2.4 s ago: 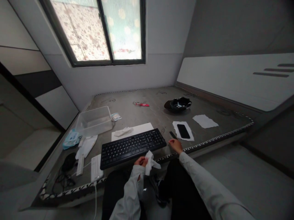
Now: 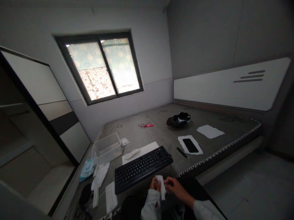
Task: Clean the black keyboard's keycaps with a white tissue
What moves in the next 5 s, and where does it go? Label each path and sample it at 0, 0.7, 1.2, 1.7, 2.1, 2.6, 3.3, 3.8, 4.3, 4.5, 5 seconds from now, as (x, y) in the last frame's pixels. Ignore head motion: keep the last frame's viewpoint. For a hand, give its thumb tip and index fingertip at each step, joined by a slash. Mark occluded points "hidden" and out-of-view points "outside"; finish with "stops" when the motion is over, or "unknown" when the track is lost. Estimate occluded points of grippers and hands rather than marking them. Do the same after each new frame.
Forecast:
right hand: (164, 185)/(166, 186) (165, 183)/(165, 183) (166, 181)/(165, 181) (168, 183)/(167, 183) (165, 185)/(165, 186) (163, 186)/(161, 183) (165, 181)/(163, 174) (165, 181)/(164, 181) (166, 181)/(165, 183) (167, 183)/(164, 182) (165, 184)/(162, 180)

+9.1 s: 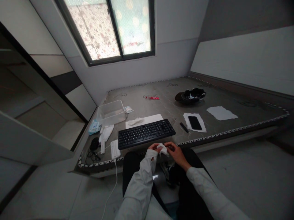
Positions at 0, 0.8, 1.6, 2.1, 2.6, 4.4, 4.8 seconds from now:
small black keycap: (167, 147) (166, 130) (163, 128) hidden hidden hidden hidden
left hand: (163, 148)/(160, 145) (160, 148)/(157, 146) (157, 148)/(155, 147) (156, 148)/(154, 147) (158, 148)/(155, 147) (159, 147)/(156, 147) (160, 145)/(158, 146)
right hand: (166, 148)/(165, 146) (167, 131)/(167, 130) (162, 128)/(163, 129) (162, 128)/(163, 129) (162, 128)/(164, 129) (174, 132)/(173, 131) (173, 128)/(172, 127)

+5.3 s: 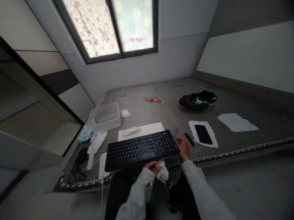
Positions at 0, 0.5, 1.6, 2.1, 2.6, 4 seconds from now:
crumpled white tissue: (163, 171) (161, 170) (159, 174) (161, 174) (161, 175) (164, 181)
small black keycap: (176, 141) (184, 155) (165, 171) (166, 174) (166, 176) hidden
left hand: (162, 167)/(161, 165) (157, 166)/(156, 163) (161, 173)/(157, 170) (163, 171)/(160, 169) unknown
right hand: (175, 140)/(176, 139) (184, 156)/(185, 154) (167, 170)/(164, 168) (162, 180)/(159, 171) (165, 176)/(166, 177) (164, 177)/(165, 179)

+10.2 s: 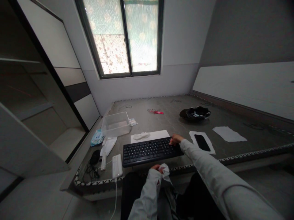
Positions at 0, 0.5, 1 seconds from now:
crumpled white tissue: (164, 170) (165, 170) (174, 179)
left hand: (167, 168)/(163, 170) (167, 167)/(164, 169) (175, 174)/(173, 173)
right hand: (167, 139)/(168, 139) (179, 147)/(180, 149) (175, 176)/(173, 179)

